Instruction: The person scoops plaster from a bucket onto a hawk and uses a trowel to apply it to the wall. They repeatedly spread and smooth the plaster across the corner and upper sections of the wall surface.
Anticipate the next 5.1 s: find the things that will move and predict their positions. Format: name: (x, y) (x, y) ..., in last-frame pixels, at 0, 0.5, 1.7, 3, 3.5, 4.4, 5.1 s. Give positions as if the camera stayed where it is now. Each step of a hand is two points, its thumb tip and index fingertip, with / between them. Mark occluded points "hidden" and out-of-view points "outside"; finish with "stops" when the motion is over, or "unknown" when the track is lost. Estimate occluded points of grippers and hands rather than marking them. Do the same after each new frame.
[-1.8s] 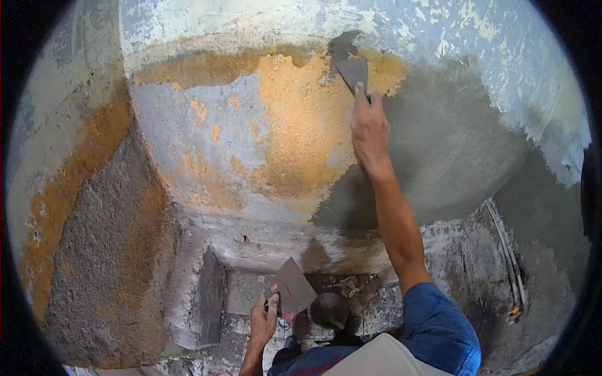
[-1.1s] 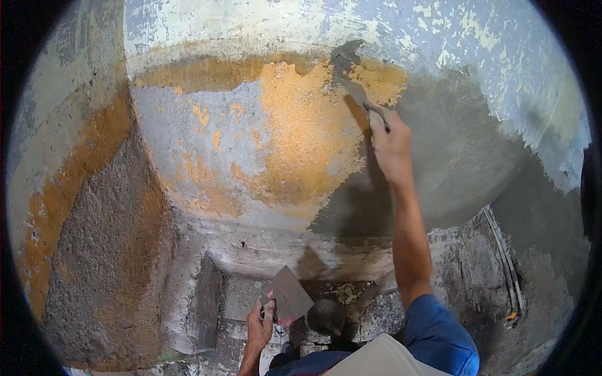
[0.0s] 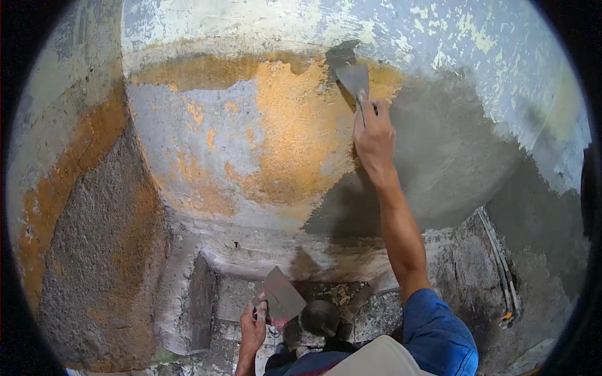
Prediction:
small putty knife with black handle: (356, 83) (374, 68) (388, 108) (369, 268) (386, 261) (336, 117) (327, 103)
plaster-coated pink plastic hawk: (281, 296) (275, 301) (282, 284) (333, 277) (326, 265) (295, 290) (287, 284)
left hand: (263, 305)/(263, 299) (257, 310)/(258, 304) (259, 296)/(258, 288) (301, 282)/(301, 268) (295, 278)/(293, 272) (272, 301)/(274, 297) (265, 295)/(265, 294)
right hand: (361, 110)/(361, 90) (396, 91)/(381, 70) (410, 128)/(404, 109) (377, 276)/(373, 266) (402, 284)/(401, 273) (352, 138)/(353, 124) (343, 123)/(339, 109)

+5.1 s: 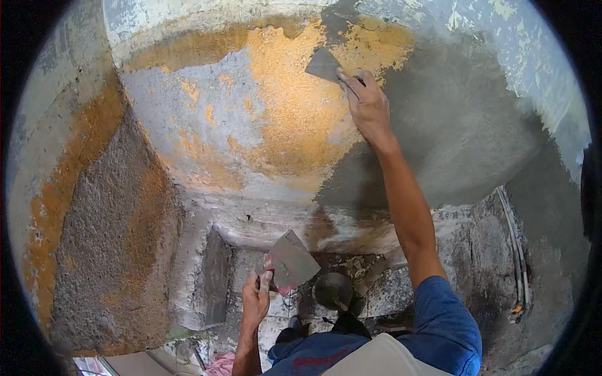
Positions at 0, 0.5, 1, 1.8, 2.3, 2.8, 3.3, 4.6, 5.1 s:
small putty knife with black handle: (327, 67) (327, 68) (320, 64) (347, 219) (367, 269) (348, 271) (359, 260) (366, 242) (386, 303)
plaster-coated pink plastic hawk: (291, 262) (273, 271) (279, 266) (297, 253) (304, 253) (333, 259) (338, 260) (335, 283) (330, 290)
left hand: (267, 275)/(268, 272) (250, 283)/(252, 280) (256, 277)/(258, 273) (262, 259)/(262, 243) (280, 267)/(280, 266) (312, 276)/(316, 272) (314, 277)/(317, 266) (307, 315)/(323, 308) (294, 316)/(292, 321)
right hand: (347, 88)/(341, 72) (351, 89)/(344, 72) (344, 90)/(339, 73) (368, 237)/(359, 227) (381, 290)/(381, 278) (362, 292)/(361, 280) (370, 282)/(372, 272) (376, 268)/(377, 252) (410, 315)/(406, 308)

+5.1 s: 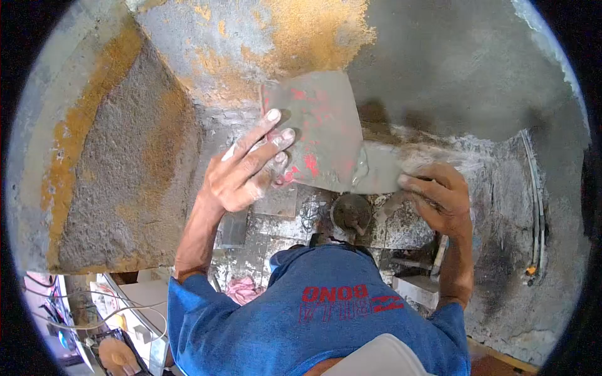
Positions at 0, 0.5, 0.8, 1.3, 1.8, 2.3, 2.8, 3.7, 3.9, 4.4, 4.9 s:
small putty knife with black handle: (383, 171) (456, 170) (425, 167) (383, 165) (391, 99) (356, 108) (347, 75) outside outside outside outside
plaster-coated pink plastic hawk: (312, 130) (378, 142) (368, 150) (340, 166) (288, 79) (330, 101) (303, 105) (277, 117) (281, 116) (286, 106) (269, 118)
left hand: (276, 161)/(271, 160) (348, 169)/(351, 150) (328, 162)/(315, 146) (305, 138)/(303, 123) (255, 90)/(244, 82) (296, 124)/(304, 102) (277, 128)/(282, 108) (257, 130)/(258, 120) (261, 128)/(262, 118) (265, 117)/(266, 106) (246, 127)/(246, 120)
right hand: (413, 197)/(405, 178) (461, 195)/(470, 178) (447, 189)/(444, 174) (399, 162)/(397, 155) (405, 122)/(406, 115) (371, 119)/(374, 118) (365, 90)/(371, 80) outside outside outside outside

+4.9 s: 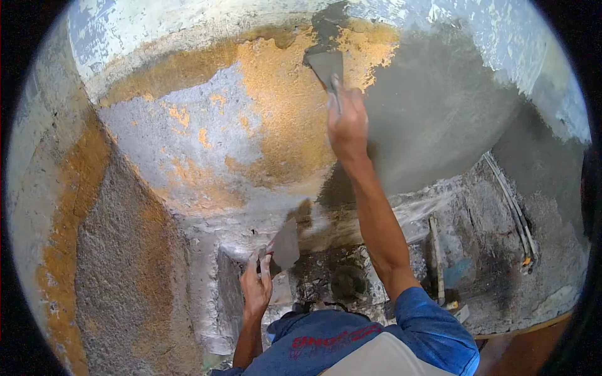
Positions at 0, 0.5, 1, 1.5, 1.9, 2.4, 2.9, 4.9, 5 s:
small putty knife with black handle: (328, 71) (328, 76) (312, 122) (326, 178) (334, 208) (325, 207) (327, 199) (281, 18) (297, 2)
plaster-coated pink plastic hawk: (285, 245) (281, 248) (281, 247) (274, 212) (299, 212) (294, 224) (294, 224) (281, 238) (276, 241)
left hand: (265, 260)/(260, 250) (259, 263)/(254, 252) (259, 261)/(253, 250) (243, 221)/(239, 211) (264, 220)/(258, 207) (261, 220)/(266, 207) (261, 221)/(265, 208) (261, 251)/(254, 239) (256, 252)/(250, 241)
right hand: (336, 100)/(337, 80) (330, 104)/(333, 84) (320, 139)/(321, 125) (345, 192)/(336, 181) (350, 224)/(341, 210) (346, 221)/(337, 209) (351, 214)/(342, 201) outside outside

